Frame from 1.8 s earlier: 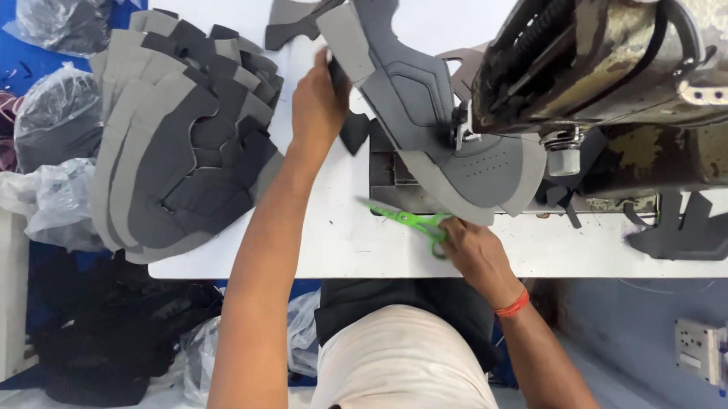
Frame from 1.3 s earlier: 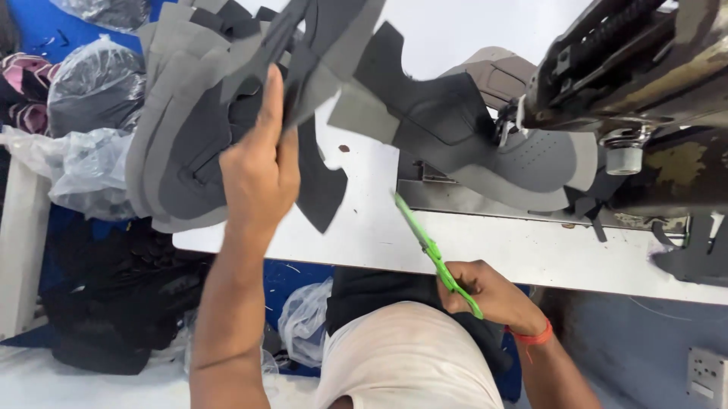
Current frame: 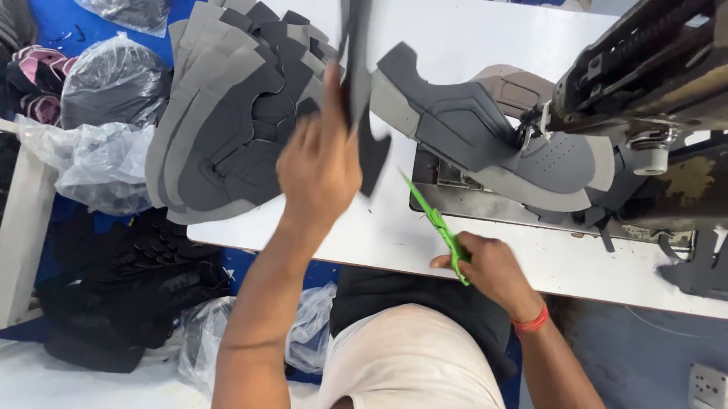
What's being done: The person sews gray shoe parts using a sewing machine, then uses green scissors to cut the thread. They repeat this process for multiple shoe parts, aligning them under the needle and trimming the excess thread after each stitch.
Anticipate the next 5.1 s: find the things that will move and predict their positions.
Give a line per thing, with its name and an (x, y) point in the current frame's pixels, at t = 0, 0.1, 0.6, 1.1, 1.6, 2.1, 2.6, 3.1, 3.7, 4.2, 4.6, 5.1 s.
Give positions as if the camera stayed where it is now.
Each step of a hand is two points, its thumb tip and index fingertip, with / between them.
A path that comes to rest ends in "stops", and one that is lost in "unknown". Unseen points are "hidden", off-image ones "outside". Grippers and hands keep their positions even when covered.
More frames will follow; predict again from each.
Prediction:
green scissors: (441, 229) (449, 224) (491, 222) stops
gray shoe upper: (500, 148) (500, 148) (505, 138) (487, 131) (470, 109) (480, 119) stops
gray shoe upper: (358, 80) (406, 32) (439, 37) stops
small black fabric piece: hidden hidden hidden hidden hidden hidden hidden hidden (433, 207) (446, 215) (453, 210) (404, 244)
left hand: (355, 117)/(327, 76) (375, 74)/(361, 24) (484, 137)/(484, 168) (492, 150)/(494, 165) (491, 124)/(499, 144) (458, 243)/(454, 245) (461, 264)/(454, 261) (462, 267)/(452, 265) (458, 265)/(449, 263) (201, 137)/(189, 127) (228, 143)/(179, 114) (213, 157)/(195, 134)
right hand: (456, 260)/(460, 258) (454, 254)/(478, 250) (509, 215)/(546, 176) (534, 184)/(558, 154) (544, 150)/(550, 129) (493, 245)/(488, 236) (590, 189)/(606, 184) (577, 178)/(602, 175) (444, 227)/(444, 218) (462, 234)/(459, 221) (469, 239)/(470, 224) (423, 275)/(415, 265)

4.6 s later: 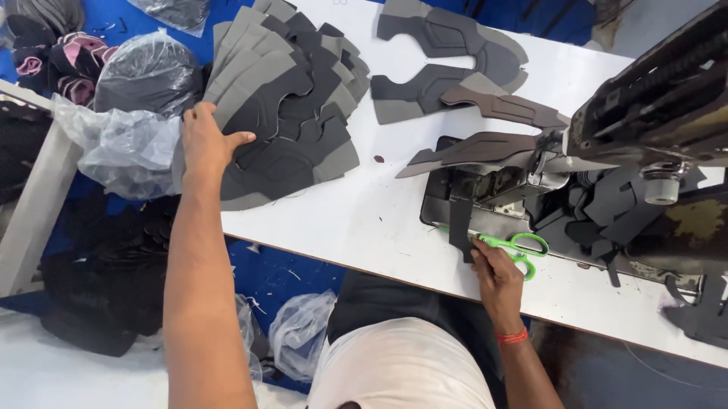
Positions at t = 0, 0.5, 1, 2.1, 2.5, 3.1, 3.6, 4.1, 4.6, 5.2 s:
gray shoe upper: (264, 139) (267, 145) (519, 253) (498, 239) (499, 240) (486, 247) (487, 246) (488, 247) (485, 250) (493, 256)
small black fabric piece: (461, 225) (410, 252) hidden hidden hidden hidden hidden hidden hidden hidden
left hand: (253, 139)/(211, 107) (249, 140)/(234, 119) (457, 256)/(463, 241) (473, 260)/(470, 239) (473, 265)/(471, 239) (463, 257)/(465, 235) (464, 263)/(465, 235) (464, 263)/(464, 238) (468, 276)/(469, 259) (463, 266)/(460, 253)
right hand: (473, 254)/(475, 239) (426, 284)/(419, 274) (564, 298)/(559, 287) (480, 287)/(483, 269) (477, 286)/(480, 268) (504, 286)/(503, 256) (486, 287)/(496, 256) (485, 285)/(497, 252) (492, 291)/(505, 266) (509, 297)/(516, 282)

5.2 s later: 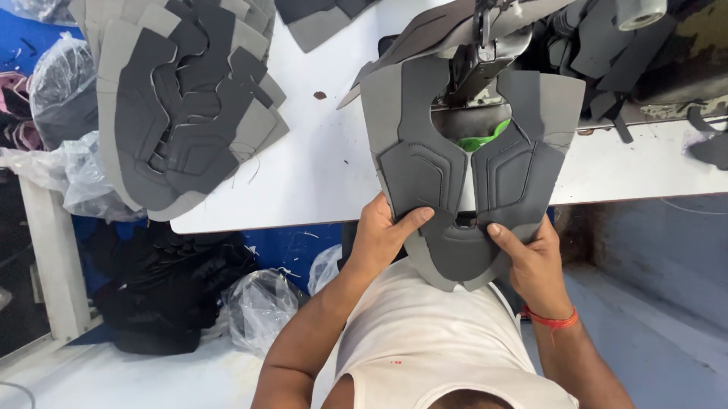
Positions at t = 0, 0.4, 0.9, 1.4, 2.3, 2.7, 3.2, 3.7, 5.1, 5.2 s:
left hand: (429, 212)/(424, 196) (429, 212)/(422, 196) (427, 210)/(420, 193) (426, 209)/(420, 190) (428, 205)/(420, 188) (422, 205)/(416, 194) (435, 210)/(427, 190) (436, 207)/(428, 185) (441, 217)/(438, 203) (442, 218)/(437, 205)
right hand: (493, 225)/(499, 205) (492, 226)/(499, 207) (491, 226)/(499, 208) (489, 225)/(497, 208) (491, 216)/(498, 195) (484, 225)/(485, 213) (508, 225)/(518, 202) (509, 223)/(518, 204) (561, 217)/(536, 205) (555, 210)/(537, 190)

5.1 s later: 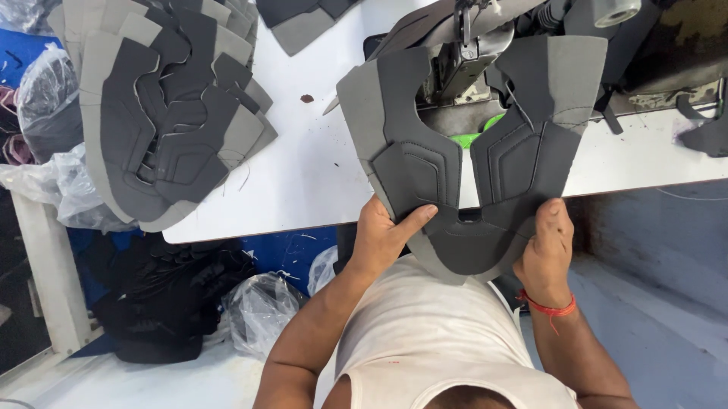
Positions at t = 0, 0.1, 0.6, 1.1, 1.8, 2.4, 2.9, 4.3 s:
gray shoe upper: (469, 176) (468, 177) (459, 179) (449, 175) (473, 170) stops
left hand: (432, 210)/(429, 196) (433, 211)/(428, 198) (436, 215)/(434, 200) (442, 220)/(438, 202) (445, 205)/(425, 169) (445, 200)/(427, 160) (445, 191)/(430, 156) (434, 170)/(434, 149)
right hand: (554, 204)/(529, 194) (547, 198)/(529, 179) (503, 221)/(499, 196) (472, 225)/(472, 206) (487, 229)/(497, 215) (491, 222)/(499, 210) (483, 222)/(493, 212) (485, 219)/(497, 198)

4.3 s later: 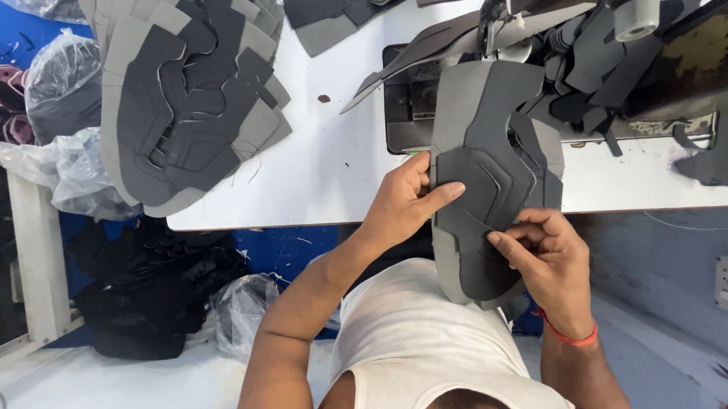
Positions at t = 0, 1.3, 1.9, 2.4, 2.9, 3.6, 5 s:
gray shoe upper: (491, 184) (499, 173) (506, 141) (507, 119) (508, 110) (494, 91) (462, 119)
left hand: (459, 186)/(459, 166) (475, 147)/(449, 149) (478, 101)/(461, 97) (482, 74)/(463, 64) (480, 118)/(448, 64) (464, 83)/(440, 35) (463, 93)/(474, 36)
right hand: (501, 237)/(514, 218) (508, 234)/(521, 212) (521, 190)/(536, 167) (525, 156)/(539, 134) (527, 140)/(542, 122) (512, 105)/(532, 91) (536, 103)/(510, 84)

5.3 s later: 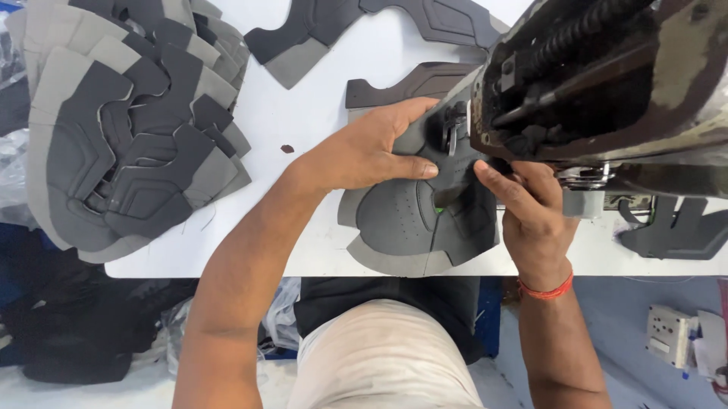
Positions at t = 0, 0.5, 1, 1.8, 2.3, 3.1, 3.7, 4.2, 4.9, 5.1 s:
green scissors: (412, 211) (412, 211) (412, 211) (412, 211) (412, 211) (412, 211) (437, 220) (450, 227) (454, 221) (447, 237)
gray shoe upper: (415, 83) (415, 83) (415, 83) (415, 83) (415, 83) (415, 83) (415, 83) (273, 121) (297, 103) (154, 231)
gray shoe upper: (430, 193) (431, 179) (440, 181) (451, 177) (450, 187) (443, 192) (439, 176) (475, 171) stops
left hand: (435, 177)/(455, 111) (438, 151)/(460, 82) (442, 139)/(462, 69) (431, 157)/(437, 108) (434, 174)/(409, 139) (424, 178)/(391, 149) (364, 97)/(350, 69) (353, 126)/(335, 120) (362, 76)/(355, 64) (316, 127)/(288, 86)
right hand: (509, 178)/(481, 165) (512, 176)/(497, 154) (506, 241)/(412, 257) (494, 227)/(492, 229) (490, 204)/(508, 178) (506, 175)/(512, 156) (482, 243)/(478, 225) (465, 265)/(477, 265) (468, 258)/(477, 250) (445, 267)/(454, 267)

